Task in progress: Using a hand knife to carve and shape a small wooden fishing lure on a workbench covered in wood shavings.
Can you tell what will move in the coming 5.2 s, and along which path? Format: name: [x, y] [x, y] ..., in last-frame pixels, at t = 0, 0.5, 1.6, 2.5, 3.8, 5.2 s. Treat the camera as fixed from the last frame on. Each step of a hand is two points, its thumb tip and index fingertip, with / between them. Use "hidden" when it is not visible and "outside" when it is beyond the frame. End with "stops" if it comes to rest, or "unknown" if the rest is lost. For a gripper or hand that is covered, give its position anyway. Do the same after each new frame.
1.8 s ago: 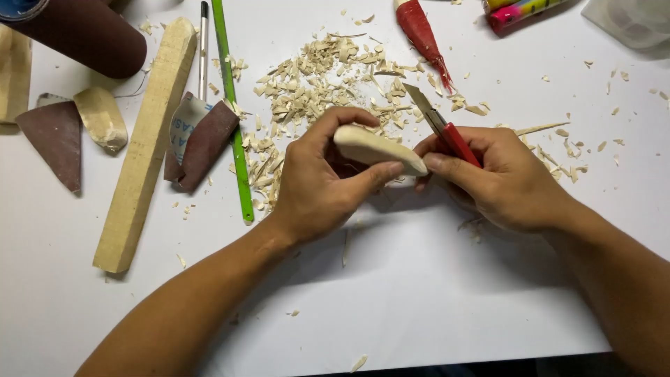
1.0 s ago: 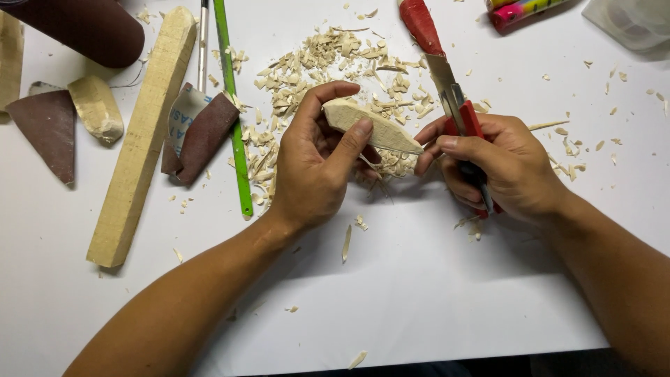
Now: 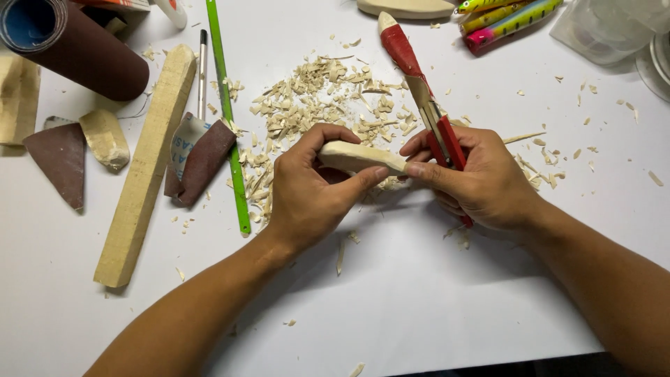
pale carved wooden lure blank: [363, 158] [379, 171] [362, 180] [365, 180] [351, 185] [361, 181]
red utility knife: [443, 141] [451, 146] [417, 179] [413, 181] [404, 186] [410, 186]
left hand: [385, 173]/[357, 150] [382, 185]/[380, 156] [398, 196]/[381, 186] [393, 187]/[370, 194] [385, 182]/[365, 200] [374, 199]/[372, 193]
right hand: [405, 168]/[405, 159] [460, 123]/[408, 148] [407, 186]/[420, 188] [405, 191]/[405, 177] [398, 195]/[411, 200] [405, 196]/[425, 201]

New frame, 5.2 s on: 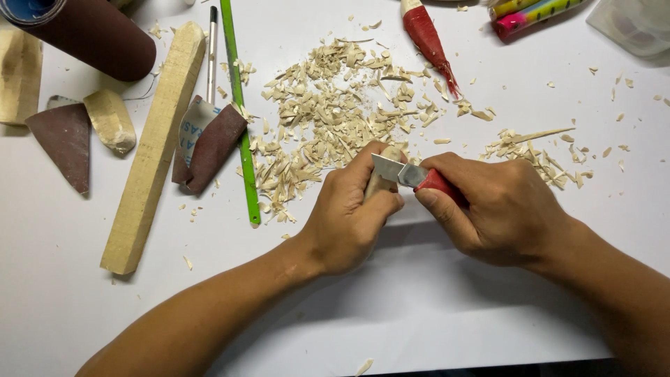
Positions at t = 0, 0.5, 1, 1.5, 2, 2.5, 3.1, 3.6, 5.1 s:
pale carved wooden lure blank: [382, 176] [386, 180] [385, 177] [388, 177] [379, 183] [373, 176] [386, 180] [378, 176] [378, 142]
red utility knife: [431, 182] [444, 171] [435, 178] [433, 181] [431, 178] [433, 169] [435, 179] [451, 152] [445, 184]
left hand: [395, 195]/[393, 189] [419, 184]/[402, 192] [412, 182]/[396, 180] [409, 185]/[396, 180] [409, 183]/[387, 188] [406, 174]/[369, 194] [428, 194]/[384, 198] [416, 192]/[375, 189] [355, 123]/[363, 91]
right hand: [426, 193]/[446, 199] [436, 182]/[451, 185] [427, 189]/[450, 196] [427, 191]/[448, 196] [424, 189]/[446, 194] [422, 179]/[444, 188] [426, 190]/[454, 196] [438, 160]/[461, 169] [436, 193]/[441, 204]

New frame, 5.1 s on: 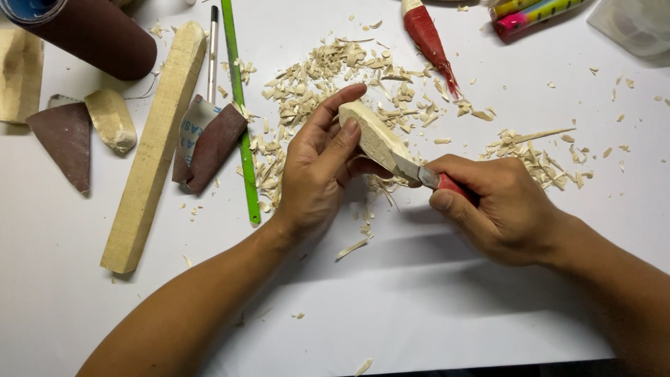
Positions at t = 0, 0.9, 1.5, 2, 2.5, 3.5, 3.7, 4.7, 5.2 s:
pale carved wooden lure blank: [378, 141] [371, 127] [371, 134] [375, 138] [375, 139] [375, 140] [375, 140] [377, 122] [369, 142]
red utility knife: [445, 183] [463, 160] [444, 164] [443, 165] [442, 167] [443, 168] [443, 168] [438, 175] [443, 171]
left hand: [355, 122]/[363, 90] [358, 128]/[348, 99] [373, 139]/[363, 118] [378, 145]/[369, 124] [377, 146]/[367, 122] [378, 147]/[368, 126] [377, 148]/[368, 126] [377, 149]/[356, 133] [397, 163]/[388, 133]
right hand: [436, 192]/[441, 204] [472, 148]/[421, 150] [444, 170]/[426, 139] [441, 171]/[424, 140] [439, 175]/[423, 145] [436, 176]/[424, 146] [436, 177]/[422, 147] [429, 184]/[413, 149] [436, 178]/[421, 146]

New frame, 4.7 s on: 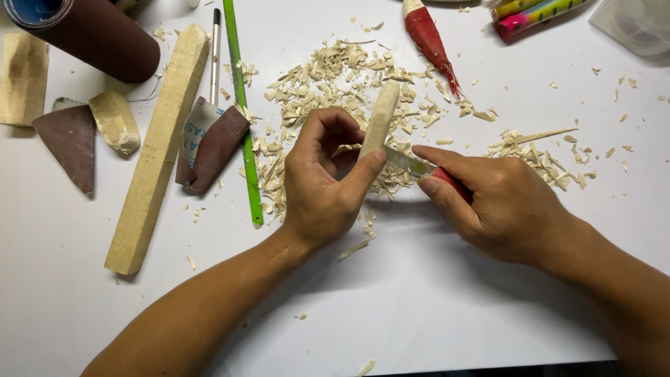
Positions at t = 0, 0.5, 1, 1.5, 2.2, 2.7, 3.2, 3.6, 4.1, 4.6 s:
pale carved wooden lure blank: [379, 124] [371, 143] [387, 173] [390, 177] [383, 177] [382, 176] [388, 177] [384, 172] stops
red utility knife: [440, 176] [445, 172] [440, 186] [441, 187] [437, 187] [466, 152] [442, 181] [437, 178] [461, 152] [436, 187]
left hand: [379, 150]/[357, 134] [399, 164]/[390, 134] [415, 201]/[398, 188] [431, 199]/[404, 197] [423, 187]/[399, 197] [424, 189]/[395, 177] [421, 186]/[389, 200] [411, 176]/[396, 192] [411, 177]/[396, 189] [398, 200]/[411, 137]
right hand: [430, 185]/[414, 150] [437, 179]/[423, 146] [431, 198]/[412, 161] [431, 197]/[447, 197] [423, 194]/[455, 199] [456, 155]/[477, 173] [431, 189]/[460, 197] [423, 185]/[457, 196] [448, 154]/[470, 171] [425, 194]/[448, 202]

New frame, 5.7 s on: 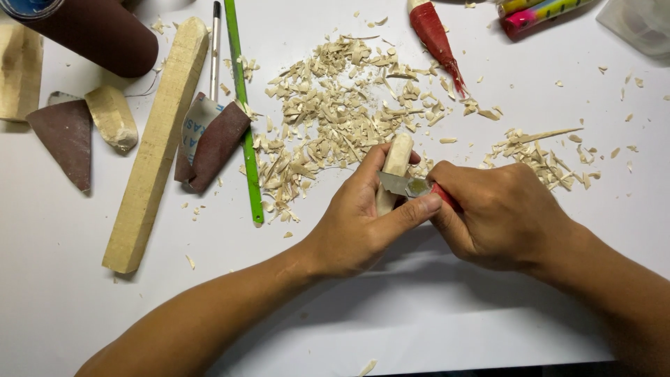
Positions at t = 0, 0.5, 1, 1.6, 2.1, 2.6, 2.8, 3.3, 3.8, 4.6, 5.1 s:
pale carved wooden lure blank: [393, 175] [391, 172] [392, 170] [394, 177] [392, 177] [382, 174] [392, 175] [384, 176] [377, 164] [394, 184] [384, 180]
red utility knife: [437, 192] [445, 180] [436, 192] [437, 190] [440, 179] [447, 171] [439, 182] [441, 177] [461, 161] [450, 180] [443, 177]
left hand: [432, 198]/[422, 168] [432, 186]/[413, 184] [430, 184]/[412, 173] [440, 202]/[413, 185] [432, 191]/[400, 195] [424, 177]/[399, 193] [427, 190]/[401, 193] [421, 177]/[390, 200] [416, 169]/[374, 192] [424, 191]/[396, 197] [413, 178]/[381, 195]
right hand: [431, 200]/[451, 203] [436, 188]/[460, 196] [424, 198]/[445, 200] [435, 197]/[453, 200] [426, 188]/[456, 192] [433, 175]/[461, 186] [431, 187]/[454, 197] [427, 183]/[460, 195] [444, 163]/[472, 181] [433, 186]/[466, 196] [423, 182]/[458, 194]

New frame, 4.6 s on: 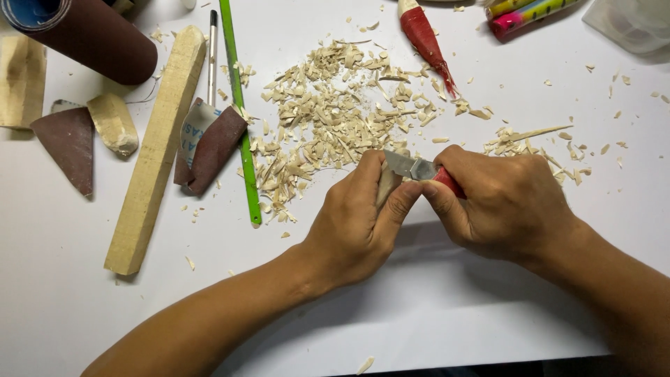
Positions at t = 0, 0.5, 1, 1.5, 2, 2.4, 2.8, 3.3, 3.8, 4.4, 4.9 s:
pale carved wooden lure blank: [387, 182] [378, 179] [375, 177] [383, 175] [384, 167] [362, 131] [342, 117] [327, 127] [327, 127] [395, 150] [396, 154]
red utility knife: [442, 177] [436, 174] [458, 153] [432, 180] [455, 141] [443, 130] [443, 128] [445, 130] [451, 128] [466, 140] [458, 129]
left hand: [415, 187]/[388, 194] [405, 175]/[374, 193] [405, 176]/[369, 197] [386, 191]/[377, 194] [385, 192]/[392, 131] [370, 146]/[368, 116] [344, 133]/[346, 97] [212, 137]/[223, 129] [326, 160]/[299, 133] [380, 163]/[389, 126] [394, 178]/[392, 136]
right hand: [425, 184]/[459, 193] [416, 180]/[450, 191] [443, 154]/[468, 170] [418, 189]/[452, 197] [436, 148]/[448, 120] [435, 142]/[440, 102] [440, 136]/[443, 104] [438, 145]/[442, 101] [443, 147]/[453, 93] [442, 158]/[434, 130] [427, 152]/[424, 139]

